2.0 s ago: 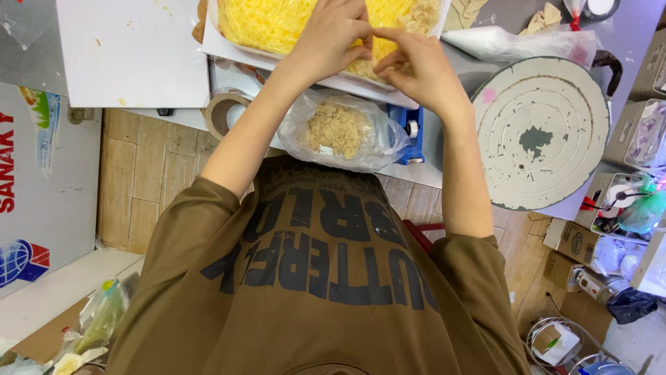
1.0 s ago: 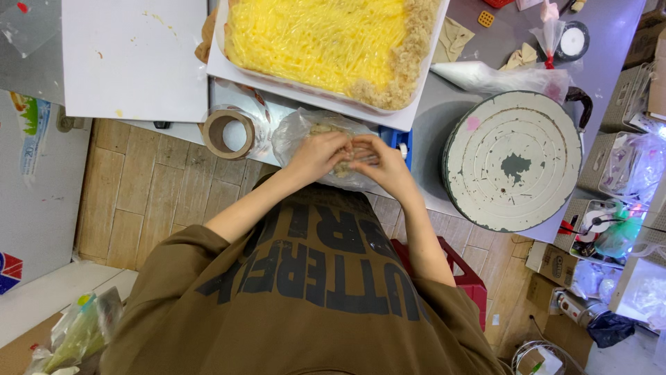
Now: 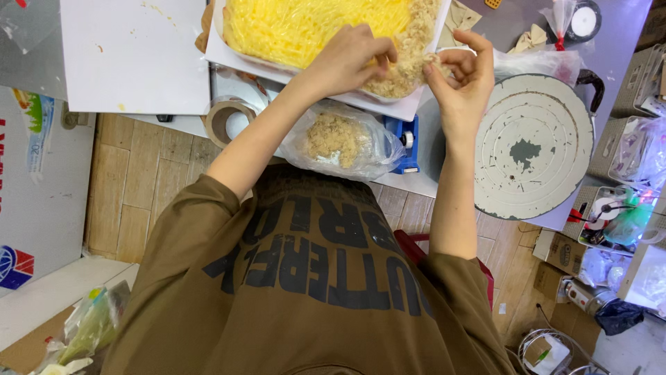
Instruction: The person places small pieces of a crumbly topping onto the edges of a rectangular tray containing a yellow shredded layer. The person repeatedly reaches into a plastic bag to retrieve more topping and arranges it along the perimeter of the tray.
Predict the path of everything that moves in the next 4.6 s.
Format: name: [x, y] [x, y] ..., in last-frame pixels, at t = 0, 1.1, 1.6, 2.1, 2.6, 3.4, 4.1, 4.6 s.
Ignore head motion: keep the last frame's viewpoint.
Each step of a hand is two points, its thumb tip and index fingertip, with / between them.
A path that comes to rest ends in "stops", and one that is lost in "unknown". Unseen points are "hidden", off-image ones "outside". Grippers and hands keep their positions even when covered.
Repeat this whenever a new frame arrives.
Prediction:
clump of beige crumbly topping: [435, 67] [337, 35] [332, 28] [336, 56] [350, 59] stops
left hand: [392, 74]/[392, 55] [332, 21]/outside [317, 23]/outside [317, 48]/[313, 12] [315, 48]/[316, 30] [338, 58]/[342, 33] [338, 129]/[336, 119] [329, 139]/[335, 128]
right hand: [427, 66]/[457, 36] [342, 41]/[366, 1] [348, 40]/outside [337, 54]/[349, 13] [341, 60]/[335, 29] [368, 50]/[375, 9] [372, 72]/[379, 33] [365, 143]/[363, 116]

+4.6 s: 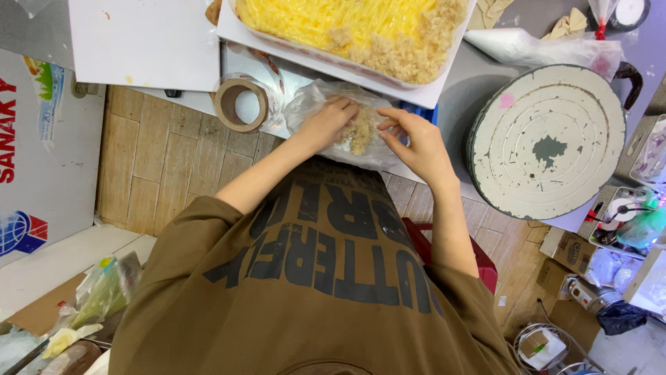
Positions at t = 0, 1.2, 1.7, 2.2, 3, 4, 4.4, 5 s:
clump of beige crumbly topping: hidden hidden [343, 126] [353, 121] [323, 11] [348, 6] [314, 21] hidden
left hand: [343, 128]/[350, 116] [357, 39]/[364, 32] [333, 139]/[337, 130] [351, 126]/[352, 109] [307, 14]/outside [329, 29]/outside [308, 20]/[296, 1] [343, 45]/[341, 31]
right hand: [382, 136]/[382, 109] [367, 142]/[359, 115] [355, 129]/[346, 113] [360, 125]/[374, 93] [346, 21]/outside [353, 11]/outside [325, 17]/outside [371, 135]/[365, 122]

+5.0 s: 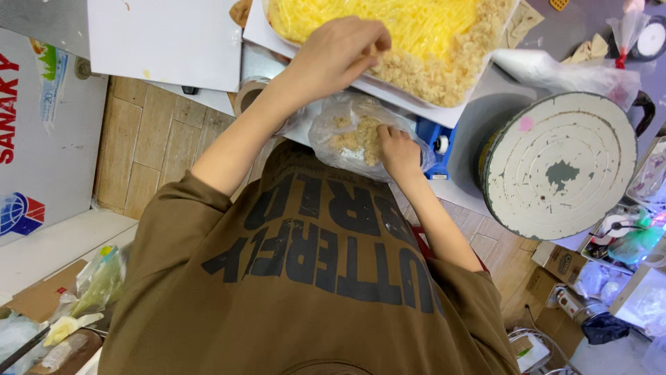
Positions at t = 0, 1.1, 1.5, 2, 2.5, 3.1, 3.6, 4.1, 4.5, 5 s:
clump of beige crumbly topping: hidden [367, 122] [401, 121] [327, 30] [327, 43] hidden hidden hidden hidden hidden
clump of beige crumbly topping: hidden hidden hidden hidden hidden [359, 129] [385, 131] [349, 12] outside [298, 20]
right hand: [387, 144]/[382, 131] [369, 139]/[369, 113] [408, 115]/[440, 76] [344, 32]/outside [340, 45]/outside [360, 145]/[355, 128] [380, 134]/[389, 113] [352, 24]/outside outside [301, 19]/outside

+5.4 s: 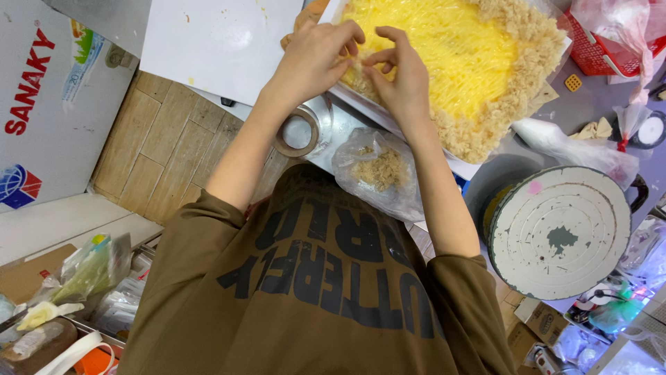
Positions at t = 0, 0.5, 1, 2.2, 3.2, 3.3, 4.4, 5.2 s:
clump of beige crumbly topping: [360, 71] [370, 81] hidden hidden hidden hidden hidden hidden
clump of beige crumbly topping: hidden hidden [389, 171] [378, 55] [347, 39] [344, 40] [350, 49] [355, 55]
left hand: [352, 57]/[359, 41] [358, 79]/[376, 57] [376, 85]/[375, 73] [357, 57]/[353, 24] [334, 49]/[343, 14] [332, 40]/[340, 17] [339, 54]/[349, 31] [346, 59]/[357, 41]
right hand: [368, 69]/[381, 31] [410, 119]/[426, 91] [388, 180]/[391, 165] [380, 66]/[401, 30] [353, 34]/outside [356, 33]/outside [357, 52]/[360, 19] [366, 57]/[362, 28]

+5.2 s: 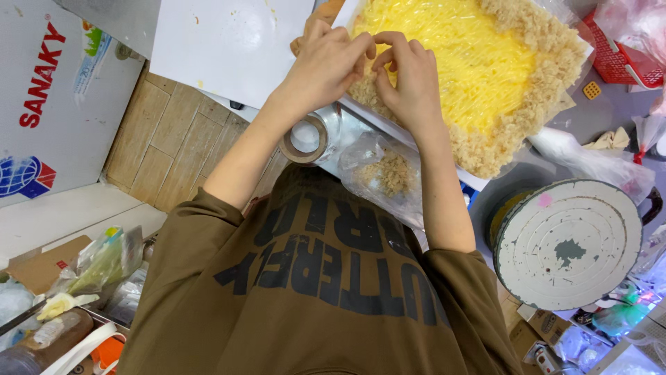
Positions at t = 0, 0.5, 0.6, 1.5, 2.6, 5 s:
clump of beige crumbly topping: hidden hidden hidden [395, 176] [378, 22] hidden
left hand: [359, 71]/[370, 55] [350, 48]/[364, 36] [359, 72]/[364, 47] [405, 178]/[406, 166] [373, 47]/[370, 18] [394, 107]/[428, 101]
right hand: [378, 70]/[376, 42] [396, 165]/[383, 146] [382, 186]/[378, 163] [394, 182]/[401, 169] [382, 12]/outside [397, 172]/[398, 157]

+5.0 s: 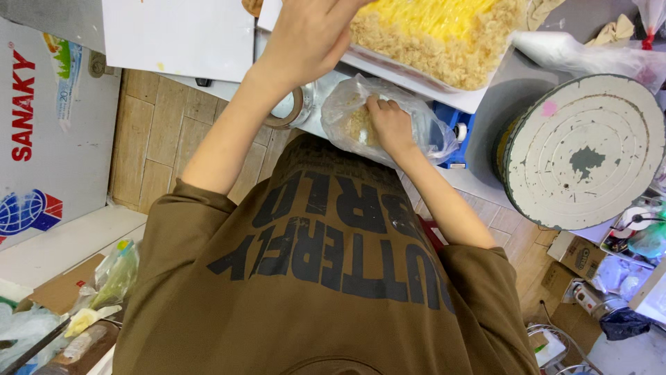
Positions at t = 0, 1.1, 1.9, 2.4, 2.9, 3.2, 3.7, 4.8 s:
clump of beige crumbly topping: [366, 118] outside outside outside [388, 100] [388, 103] outside outside
left hand: [331, 25]/[361, 3] outside outside outside [389, 100]/[396, 95] [393, 109]/[385, 97] outside outside
right hand: [374, 118]/[370, 101] outside outside outside [397, 115]/[400, 76] [407, 138]/[417, 99] outside outside

